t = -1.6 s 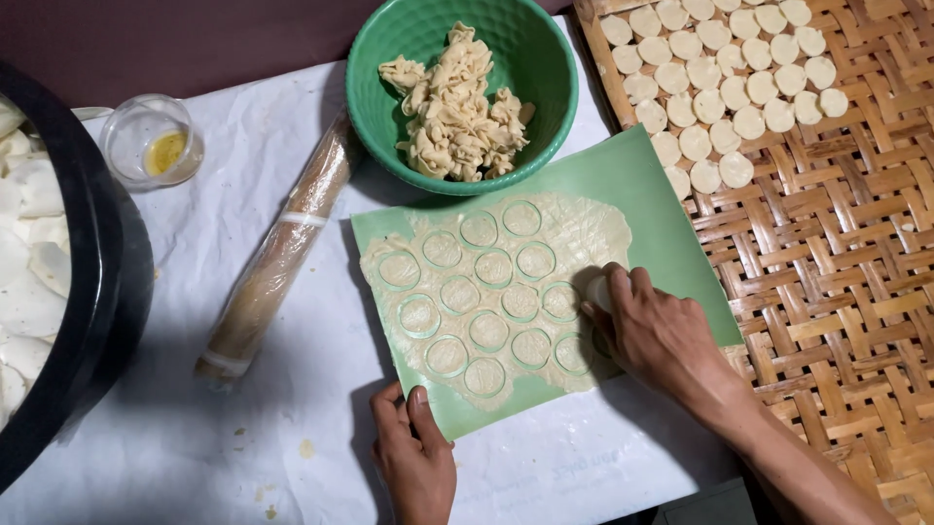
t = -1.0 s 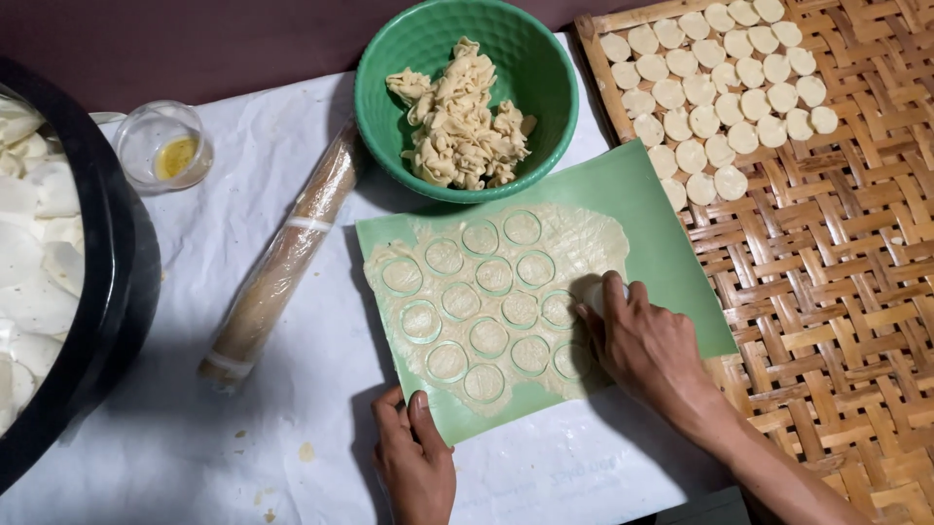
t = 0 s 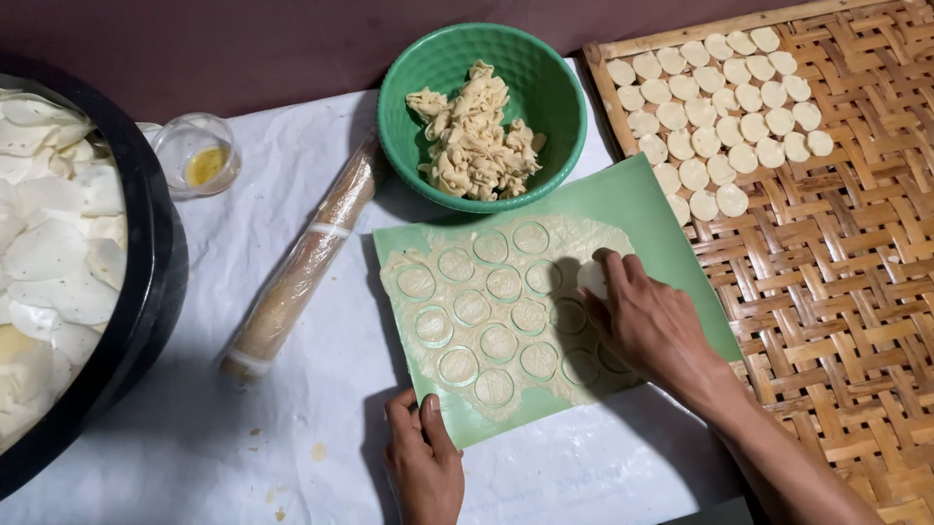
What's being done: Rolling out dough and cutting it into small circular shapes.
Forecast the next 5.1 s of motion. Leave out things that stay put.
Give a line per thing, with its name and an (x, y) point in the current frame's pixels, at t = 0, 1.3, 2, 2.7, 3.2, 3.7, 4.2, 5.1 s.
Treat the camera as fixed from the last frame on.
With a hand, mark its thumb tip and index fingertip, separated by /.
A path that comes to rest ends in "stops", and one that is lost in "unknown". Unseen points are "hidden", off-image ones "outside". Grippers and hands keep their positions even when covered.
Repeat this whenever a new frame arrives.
green plastic sheet with rolled dough: (550, 300) (552, 303) (513, 340) (509, 337) (518, 343) (511, 341) stops
small white round cutter: (593, 279) (582, 277) (544, 272) (539, 273) (597, 188) (579, 297) (576, 294) (578, 286)
left hand: (432, 405)/(426, 402) (428, 409)/(424, 402) (376, 434)/(373, 425) (377, 429)/(372, 420) (376, 431)/(374, 425) (364, 435)/(364, 424) stops
right hand: (587, 289)/(611, 273) (571, 285)/(600, 272) (532, 283)/(557, 254) (526, 284)/(551, 256) (585, 196)/(609, 159) (572, 315)/(602, 291) (570, 309)/(590, 273) (563, 299)/(599, 285)

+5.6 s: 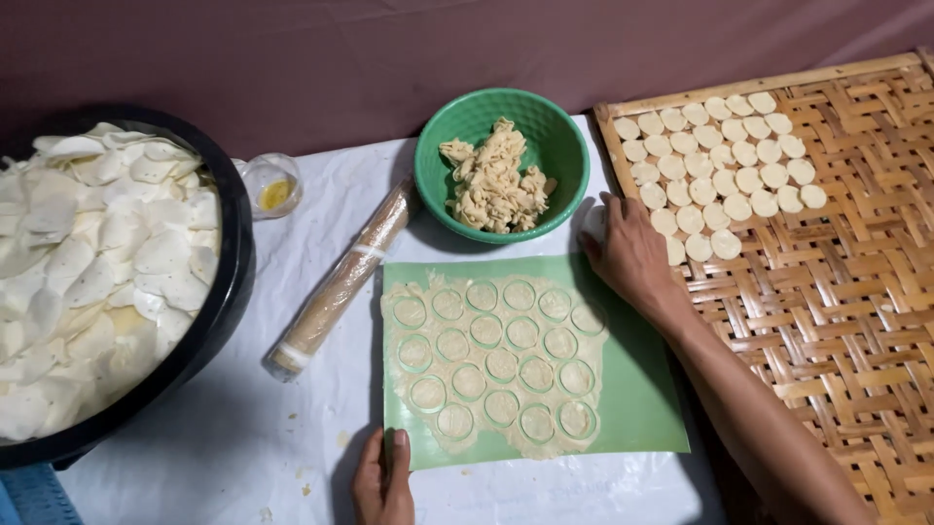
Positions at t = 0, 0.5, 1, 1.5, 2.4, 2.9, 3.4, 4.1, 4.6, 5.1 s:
green plastic sheet with rolled dough: (525, 359) (534, 339) (547, 310) (552, 281) (559, 313) (566, 314) (566, 322) (575, 321) (581, 331) (583, 335)
small dough circle: (520, 295) (570, 299) (643, 305) (651, 272) (642, 292) (655, 298) (747, 250) (770, 235) stops
small dough circle: (483, 296) (545, 279) (630, 256) (641, 227) (629, 254) (638, 258) (636, 264) (651, 264) (655, 275) (660, 276)
small dough circle: (487, 331) (531, 306) (591, 272) (600, 243) (596, 275) (604, 277) (602, 284) (615, 283) (622, 292) (625, 295)
small dough circle: (448, 303) (518, 264) (611, 211) (621, 187) (605, 222) (613, 225) (612, 233) (626, 231) (635, 242) (638, 245)
small dough circle: (410, 311) (489, 246) (596, 158) (607, 137) (584, 181) (592, 185) (592, 193) (608, 190) (618, 201) (623, 204)
small dough circle: (414, 351) (473, 282) (557, 181) (565, 157) (553, 205) (562, 206) (561, 213) (577, 210) (587, 221) (590, 223)
small dough circle: (452, 344) (500, 298) (569, 232) (578, 203) (570, 243) (578, 246) (576, 253) (592, 251) (600, 260) (603, 261)
small dough circle: (468, 381) (496, 336) (538, 267) (545, 234) (548, 277) (556, 277) (554, 283) (570, 280) (576, 288) (579, 291)
small dough circle: (428, 392) (462, 323) (517, 213) (525, 186) (521, 236) (531, 236) (530, 243) (547, 239) (555, 247) (559, 249)
small dough circle: (522, 332) (554, 327) (598, 320) (607, 285) (610, 312) (617, 314) (616, 321) (628, 321) (635, 331) (635, 335)
right hand: (585, 233)/(611, 193) (619, 326)/(624, 330) (682, 319)/(651, 330) (691, 292)/(718, 254) (647, 299)/(658, 288) (656, 303)/(655, 294) (753, 244)/(750, 244) (677, 289)/(673, 266) (658, 283)/(660, 279) (652, 284)/(662, 270)

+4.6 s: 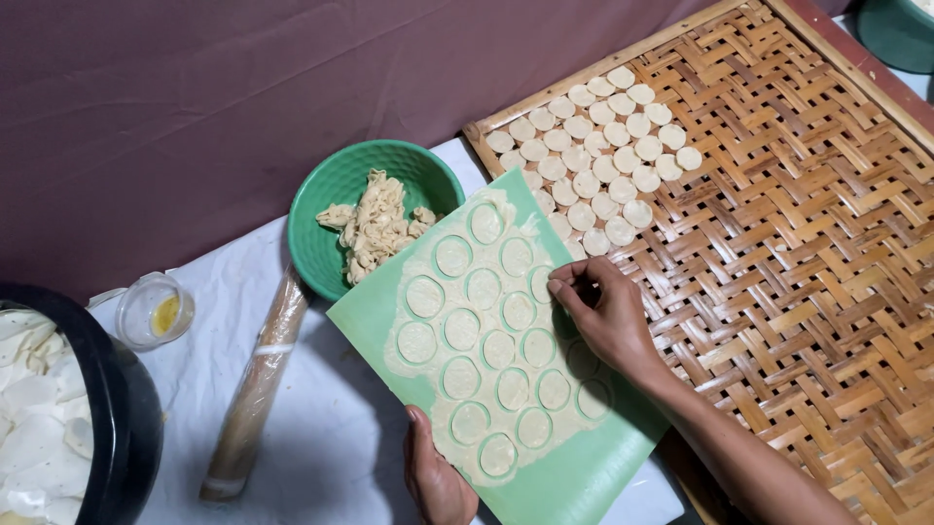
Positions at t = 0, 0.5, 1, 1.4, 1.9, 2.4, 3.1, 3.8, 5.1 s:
green plastic sheet with rolled dough: (501, 354) (504, 357) (510, 359) (511, 362) (519, 365) (519, 364) (528, 364) stops
small dough circle: (543, 284) (545, 286) (551, 290) (554, 294) (642, 226) (656, 203) stops
small dough circle: (518, 311) (521, 312) (529, 316) (532, 318) (533, 321) (533, 321) (535, 322) (540, 324) (682, 189)
small dough circle: (517, 257) (520, 258) (528, 263) (532, 266) (535, 269) (534, 268) (537, 268) (542, 268) (552, 270)
small dough circle: (486, 223) (491, 225) (501, 230) (505, 232) (507, 234) (506, 233) (510, 234) (516, 234) (526, 235)
small dough circle: (454, 257) (458, 258) (467, 260) (471, 262) (473, 263) (472, 262) (478, 262) (482, 262) (491, 263)
small dough circle: (483, 289) (487, 289) (496, 292) (499, 295) (501, 296) (499, 296) (503, 296) (508, 296) (516, 297)
small dough circle: (461, 328) (466, 329) (474, 331) (475, 334) (477, 333) (475, 334) (481, 333) (484, 334) (492, 333)
small dough circle: (425, 296) (430, 297) (438, 297) (441, 298) (443, 299) (442, 299) (447, 298) (450, 298) (459, 298)
small dough circle: (539, 347) (540, 350) (548, 354) (549, 357) (550, 358) (550, 358) (553, 360) (556, 361) (566, 362)
left hand: (408, 415)/(442, 381) (411, 415)/(443, 381) (417, 413)/(453, 381) (417, 413)/(454, 383) (419, 412)/(451, 386) (417, 412)/(453, 381) (423, 412)/(459, 383) (426, 412)/(461, 384) (432, 408)/(467, 382)
right hand: (553, 288)/(556, 283) (545, 293)/(553, 274) (554, 289)/(561, 273) (557, 294)/(559, 289) (644, 217)/(641, 218) (664, 197)/(666, 193) (546, 323)/(547, 315) (548, 331)/(547, 322) (570, 282)/(567, 267)

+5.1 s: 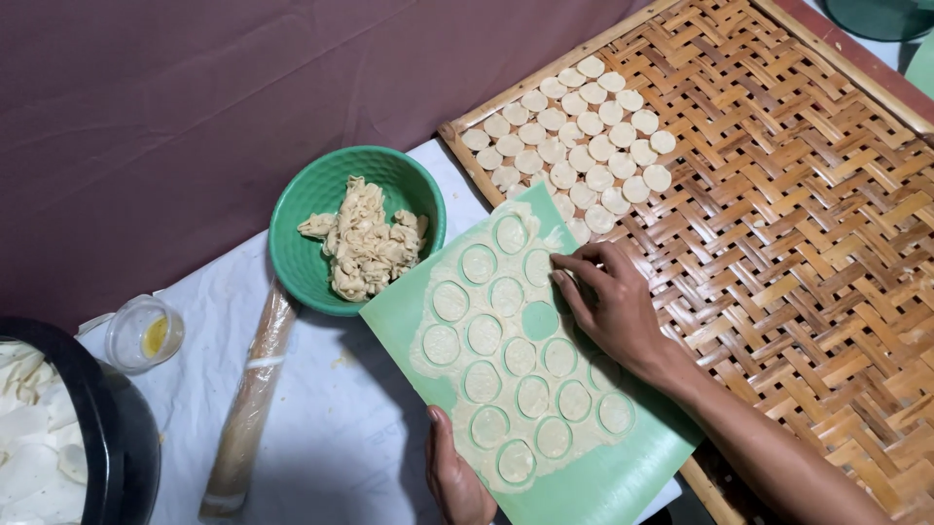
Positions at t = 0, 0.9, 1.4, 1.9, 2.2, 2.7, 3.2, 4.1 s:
green plastic sheet with rolled dough: (530, 363) (539, 363) (538, 367) (531, 364) (537, 369) (535, 372) (530, 384) (528, 396)
small dough circle: (539, 267) (593, 241) (678, 157) (674, 165) stops
small dough circle: (511, 233) (520, 233) (518, 236) (510, 235) (515, 239) (511, 242) (511, 274) (570, 265)
small dough circle: (479, 264) (489, 264) (485, 266) (476, 265) (483, 270) (480, 274) (471, 289) (460, 307)
small dough circle: (506, 296) (516, 296) (512, 299) (505, 297) (511, 301) (508, 305) (501, 319) (492, 335)
small dough circle: (485, 334) (493, 334) (490, 337) (483, 336) (490, 341) (487, 345) (480, 359) (472, 374)
small dough circle: (450, 302) (459, 299) (455, 304) (448, 302) (455, 308) (453, 312) (446, 328) (435, 346)
small dough circle: (560, 357) (568, 357) (566, 359) (559, 357) (564, 363) (562, 365) (557, 376) (550, 391)
left hand: (430, 415)/(464, 385) (439, 414)/(469, 388) (436, 418)/(467, 388) (430, 416)/(463, 385) (436, 422)/(466, 392) (434, 425)/(465, 399) (432, 440)/(457, 414) (424, 459)/(447, 431)
right hand: (558, 277)/(553, 263) (608, 237)/(608, 227) (689, 157)/(688, 154) (619, 210)/(629, 182) (533, 257)/(523, 234) (515, 254)/(523, 246) (525, 269)/(519, 260) (574, 261)/(575, 254)

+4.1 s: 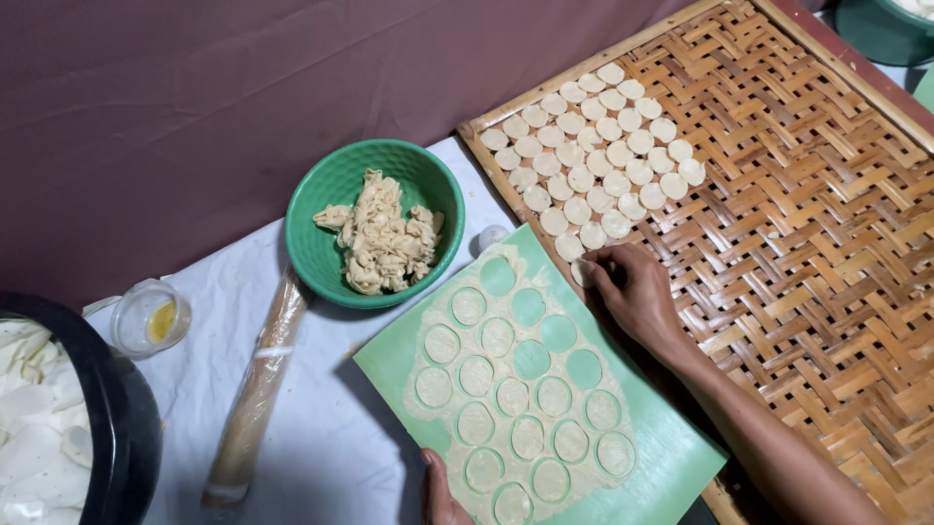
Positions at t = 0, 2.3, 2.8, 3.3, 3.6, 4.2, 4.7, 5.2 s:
green plastic sheet with rolled dough: (531, 400) hidden hidden (553, 403) (554, 401) (558, 402) stops
small dough circle: (582, 271) (597, 242) stops
small dough circle: (468, 306) (605, 268) (611, 263) stops
small dough circle: (498, 337) hidden hidden (520, 338) (517, 336) (538, 339) (640, 253) (639, 255)
small dough circle: (476, 375) hidden hidden (500, 376) (501, 373) stops
small dough circle: (441, 344) hidden hidden (468, 340) (469, 340) stops
small dough circle: (553, 397) hidden hidden hidden hidden (578, 402) stops
right hand: (586, 267)/(588, 260) (609, 265)/(613, 262) (620, 266)/(623, 256) (542, 349)/(525, 326) (525, 342)/(530, 328) (554, 339)/(547, 325) (644, 249)/(644, 246) (638, 263)/(640, 242)

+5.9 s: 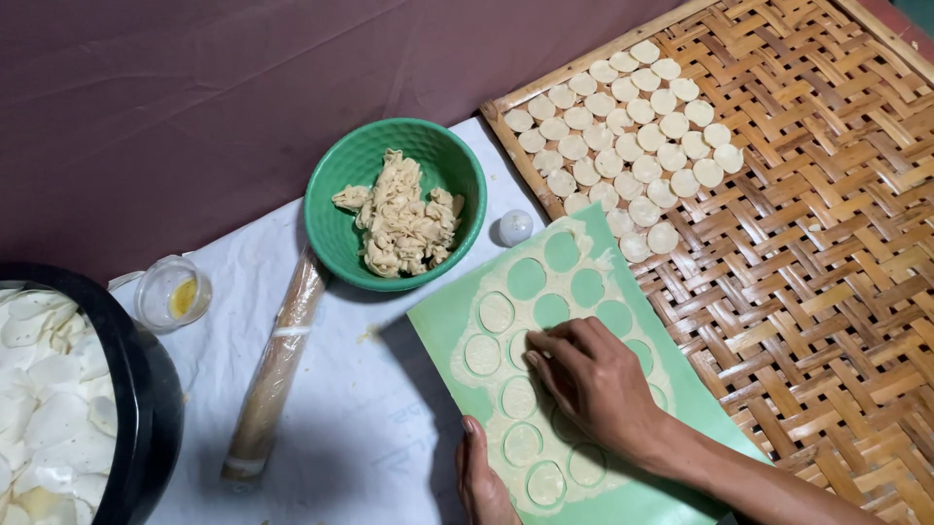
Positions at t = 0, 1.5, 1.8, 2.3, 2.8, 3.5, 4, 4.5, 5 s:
green plastic sheet with rolled dough: (581, 382) (584, 383) (585, 383) (590, 378) (593, 377) (546, 337) (544, 300) (537, 300) (545, 305)
small dough circle: (524, 351) (683, 216) stops
small dough circle: (496, 312) (500, 310) (502, 312) (503, 311) (508, 317) (687, 219) (713, 194) stops
small dough circle: hidden (604, 378) (604, 382) hidden hidden (579, 338) (573, 301) stops
left hand: (466, 427)/(489, 411) (469, 425)/(496, 409) (471, 426)/(496, 411) (483, 430)/(501, 419) (486, 430)/(501, 419) (442, 384)/(472, 365) (436, 343)/(471, 315) (437, 334)/(467, 310) (445, 335)/(474, 313)
right hand: (531, 359)/(531, 339) (694, 210)/(695, 213) (650, 247)/(647, 220) (519, 323)/(513, 299) (516, 318)/(519, 300) (687, 223)/(691, 216) (715, 194)/(711, 200) (618, 279)/(611, 259) (582, 303)/(589, 291)

